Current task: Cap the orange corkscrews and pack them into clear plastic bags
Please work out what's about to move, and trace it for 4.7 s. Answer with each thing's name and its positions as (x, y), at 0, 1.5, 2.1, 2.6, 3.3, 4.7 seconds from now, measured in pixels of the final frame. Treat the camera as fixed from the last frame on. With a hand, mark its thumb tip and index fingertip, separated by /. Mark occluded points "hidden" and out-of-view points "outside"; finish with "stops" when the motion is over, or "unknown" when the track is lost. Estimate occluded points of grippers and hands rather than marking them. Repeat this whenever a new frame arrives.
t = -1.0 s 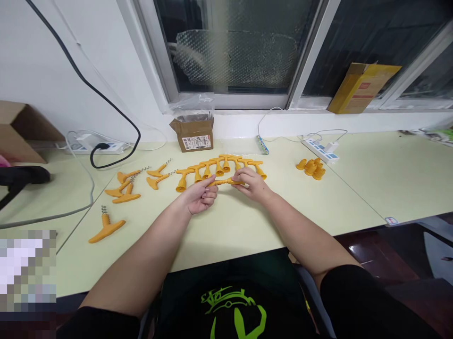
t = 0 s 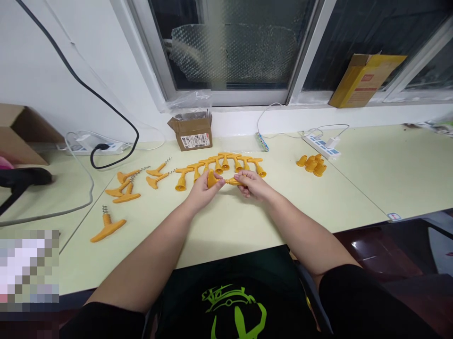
orange corkscrew with cap: (224, 180) (228, 182) (256, 162) (269, 166) stops
orange T-handle corkscrew: (156, 181) (156, 181) (156, 181) (158, 178) (155, 177) (194, 176)
right hand: (233, 175)/(238, 181) (238, 184)/(241, 182) (260, 166)/(267, 168) (270, 168)/(275, 169) (272, 166)/(275, 168) (300, 168)/(302, 163)

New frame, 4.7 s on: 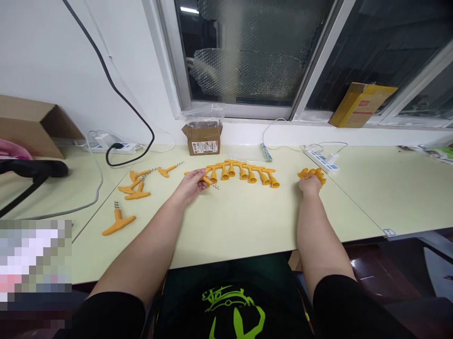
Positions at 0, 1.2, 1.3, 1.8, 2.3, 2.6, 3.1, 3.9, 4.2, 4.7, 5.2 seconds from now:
orange T-handle corkscrew: (205, 179) (206, 181) (206, 182) (206, 180) (205, 180) (204, 180) (181, 166) (221, 177) (225, 183) (231, 188) (226, 188)
orange flared plastic cap: hidden hidden hidden (304, 171) (299, 169) (296, 169) (293, 173) (247, 180) (243, 183) (247, 193) (242, 190)
left hand: (209, 171)/(207, 172) (210, 172)/(209, 173) (210, 172)/(209, 173) (208, 172)/(208, 173) (206, 172)/(206, 172) (204, 171)/(204, 171) (182, 161)/(180, 163) (223, 178)/(219, 171) (230, 181)/(225, 179) (243, 193)/(231, 186) (237, 190)/(225, 185)
right hand: (301, 180)/(304, 175) (301, 177)/(304, 173) (302, 175)/(304, 171) (298, 171)/(301, 165) (295, 171)/(297, 163) (291, 171)/(292, 163) (293, 169)/(299, 168) (243, 184)/(245, 177) (238, 187)/(240, 181) (241, 183)/(243, 191) (239, 180)/(244, 188)

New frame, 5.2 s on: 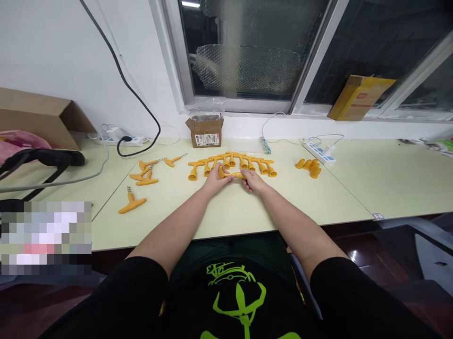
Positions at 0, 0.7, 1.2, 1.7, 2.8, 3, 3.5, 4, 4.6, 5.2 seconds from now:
orange T-handle corkscrew: (225, 173) (226, 170) (238, 168) (235, 170) stops
orange T-handle corkscrew: (132, 203) (132, 203) (132, 203) (132, 200) (191, 156) (210, 158) (198, 161) (211, 165) (216, 167) (218, 170)
orange flared plastic cap: (239, 175) (239, 173) (248, 171) (237, 182) stops
orange flared plastic cap: hidden (299, 162) (299, 162) (299, 162) (295, 163) (295, 165) (293, 161) (246, 156) (240, 164) (237, 169)
left hand: (235, 176)/(225, 172) (230, 175)/(225, 173) (203, 163)/(198, 156) (149, 213)/(147, 205) (195, 148)/(187, 147) (216, 155)/(204, 151) (194, 154)/(193, 156) (221, 165)/(210, 165) (226, 169)/(214, 167) (230, 174)/(220, 169)
right hand: (238, 169)/(243, 176) (239, 172)/(244, 178) (241, 176)/(244, 172) (230, 192)/(234, 182) (294, 167)/(297, 165) (292, 167)/(295, 162) (291, 160)/(292, 158) (247, 158)/(256, 157) (241, 170)/(243, 163) (235, 173)/(237, 171)

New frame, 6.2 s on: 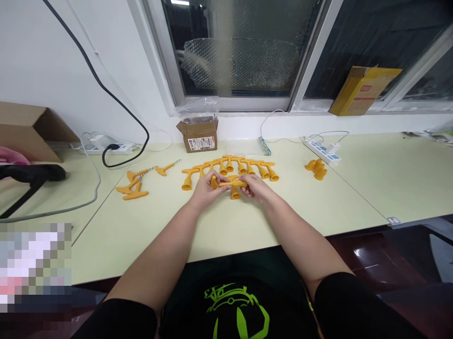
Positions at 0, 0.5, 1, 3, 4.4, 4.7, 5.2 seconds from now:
orange T-handle corkscrew: (219, 184) (221, 186) (223, 192) (242, 183) stops
orange T-handle corkscrew: (163, 169) (163, 169) (163, 169) hidden (212, 170) (218, 173) (214, 173)
orange flared plastic cap: (239, 184) (241, 193) (246, 203) (245, 195) stops
orange flared plastic cap: hidden hidden (312, 166) (312, 166) (248, 161) (251, 168) (247, 170)
left hand: (232, 187)/(219, 185) (233, 193)/(224, 185) (237, 203)/(225, 194) unknown
right hand: (237, 177)/(240, 183) (236, 187)/(236, 187) (239, 197)/(236, 194) (314, 171)/(323, 164) (249, 166)/(251, 159) (250, 172)/(251, 165) (247, 175)/(248, 168)

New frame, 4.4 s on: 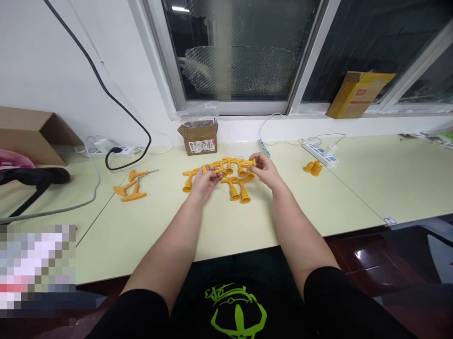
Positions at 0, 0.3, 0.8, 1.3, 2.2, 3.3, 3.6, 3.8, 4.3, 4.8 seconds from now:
orange T-handle corkscrew: (212, 172) (218, 175) (214, 175) (217, 176) (218, 177) (220, 178) (223, 181) (222, 182) (220, 179) (219, 179)
orange flared plastic cap: (247, 164) (250, 170) (246, 173) (238, 177) (237, 178) stops
left hand: (217, 175)/(209, 171) (223, 179)/(215, 173) (221, 175)/(214, 170) (225, 178)/(217, 172) (231, 176)/(219, 177) (234, 181)/(219, 178) (229, 178)/(218, 178) (229, 179)/(219, 179) (234, 183)/(221, 180) (235, 185)/(219, 178)
right hand: (249, 168)/(250, 161) (249, 174)/(250, 167) (246, 177)/(247, 170) (240, 181)/(240, 175) (237, 183)/(236, 179) (234, 175)/(242, 182) (232, 184)/(234, 180) (232, 187)/(232, 182) (234, 175)/(235, 182) (235, 173)/(238, 183)

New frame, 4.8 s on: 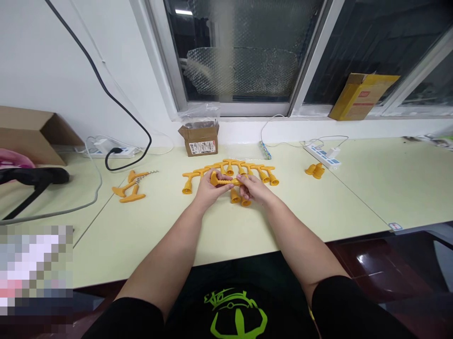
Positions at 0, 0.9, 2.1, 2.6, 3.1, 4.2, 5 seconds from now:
orange flared plastic cap: (237, 183) (238, 181) (239, 182) (239, 181) (238, 182) (217, 204) (220, 202)
left hand: (235, 188)/(219, 180) (232, 184)/(217, 179) (234, 184)/(224, 180) (234, 184)/(223, 181) (232, 182)/(221, 177) (221, 194)/(222, 184) (223, 190)/(224, 187)
right hand: (235, 175)/(239, 185) (239, 171)/(241, 188) (239, 173)/(241, 183) (239, 170)/(243, 184) (237, 174)/(240, 181) (234, 197)/(234, 192) (231, 203)/(231, 194)

